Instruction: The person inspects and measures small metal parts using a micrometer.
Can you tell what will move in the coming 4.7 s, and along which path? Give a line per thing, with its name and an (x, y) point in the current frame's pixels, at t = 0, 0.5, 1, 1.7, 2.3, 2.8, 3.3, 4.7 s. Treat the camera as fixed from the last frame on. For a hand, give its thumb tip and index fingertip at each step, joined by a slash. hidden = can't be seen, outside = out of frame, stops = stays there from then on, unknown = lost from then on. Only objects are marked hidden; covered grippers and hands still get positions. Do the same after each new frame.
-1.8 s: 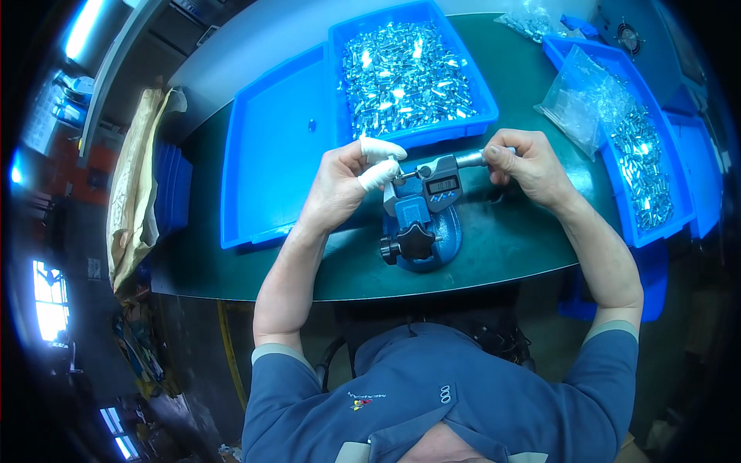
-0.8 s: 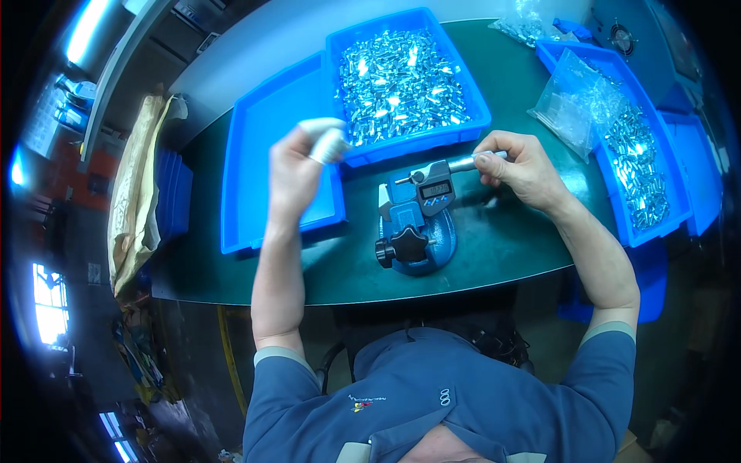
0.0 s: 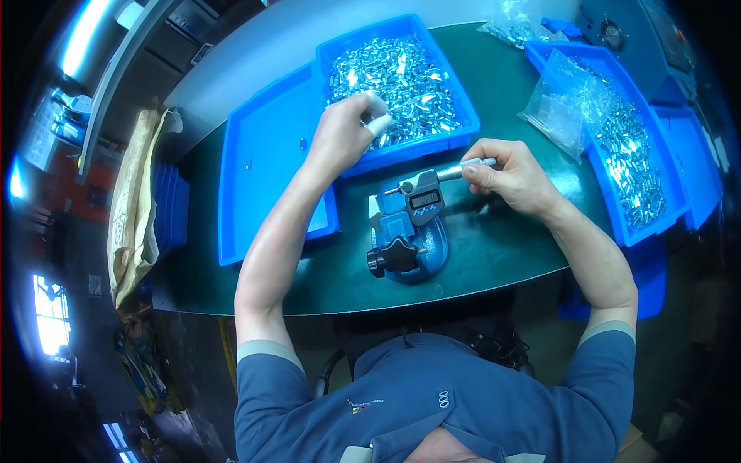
small shiny metal part: hidden (384, 178) (383, 184) (381, 183) (380, 184) (373, 176) (278, 167) (278, 167)
left hand: (388, 122)/(382, 114) (381, 176)/(386, 162) (380, 180)/(383, 168) (381, 184)/(382, 167) (382, 183)/(383, 167) (373, 176)/(374, 158) (368, 124)/(370, 109) (377, 178)/(386, 164)

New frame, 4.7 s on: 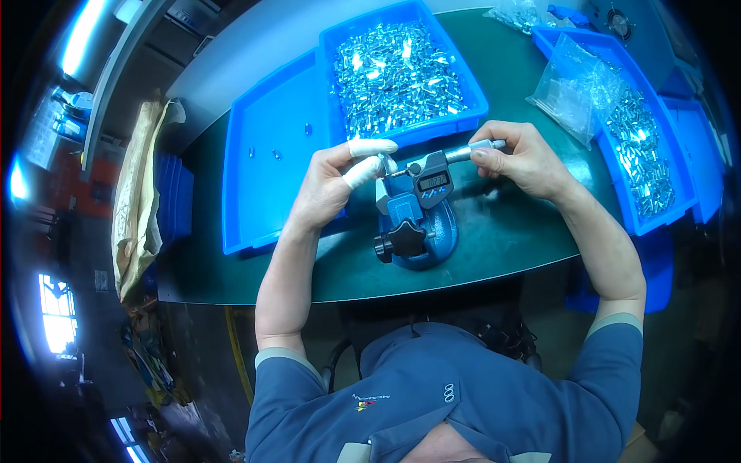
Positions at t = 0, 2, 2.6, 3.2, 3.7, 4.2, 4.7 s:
small shiny metal part: (384, 166) hidden (274, 148) stops
small shiny metal part: hidden hidden hidden (376, 147) (383, 166) stops
left hand: (380, 163)/(389, 148) (307, 128)/(304, 116) (375, 111)/(371, 103) (371, 150)/(372, 136) (380, 165)/(384, 149) (384, 165)/(392, 151) (383, 166)/(391, 152)

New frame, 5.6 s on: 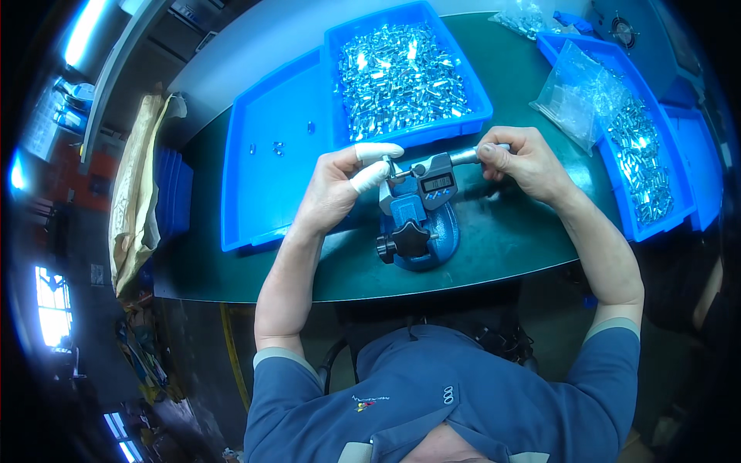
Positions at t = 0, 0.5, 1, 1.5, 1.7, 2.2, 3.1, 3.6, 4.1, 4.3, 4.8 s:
small shiny metal part: (389, 166) (389, 166) (390, 166) (343, 154) (325, 150) (284, 141) stops
left hand: (388, 165)/(396, 151) (388, 165)/(395, 150) (387, 165)/(395, 151) (304, 126)/(300, 112) (319, 113)/(316, 98) (364, 104)/(362, 96) (373, 161)/(374, 143) (382, 168)/(388, 152) stops

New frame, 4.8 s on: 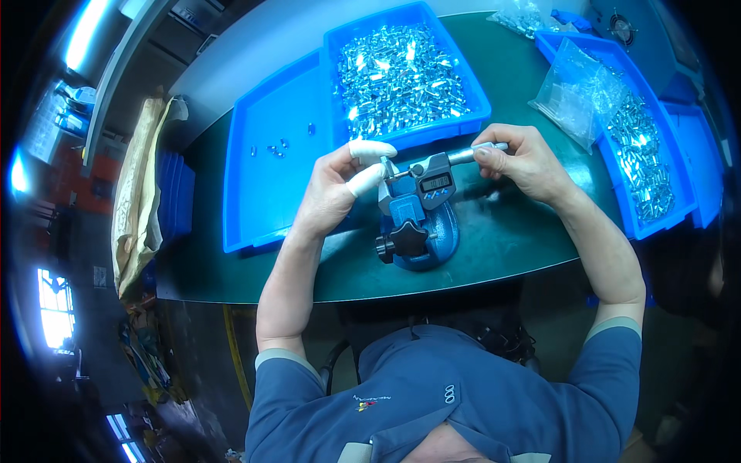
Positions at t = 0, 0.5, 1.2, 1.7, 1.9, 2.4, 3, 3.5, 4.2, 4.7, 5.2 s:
small shiny metal part: (387, 168) (387, 168) (387, 168) (388, 168) (388, 168) (387, 166) (297, 118) stops
small shiny metal part: hidden hidden hidden hidden hidden hidden hidden (364, 131) (368, 156) (372, 162) (379, 162)
left hand: (382, 170)/(389, 153) (385, 167)/(392, 150) (385, 166)/(392, 151) (385, 167)/(391, 152) (387, 167)/(390, 152) (383, 165)/(388, 151) (356, 116)/(356, 106) (366, 138)/(365, 125) (371, 162)/(368, 148) (374, 164)/(377, 152) (381, 165)/(382, 149)

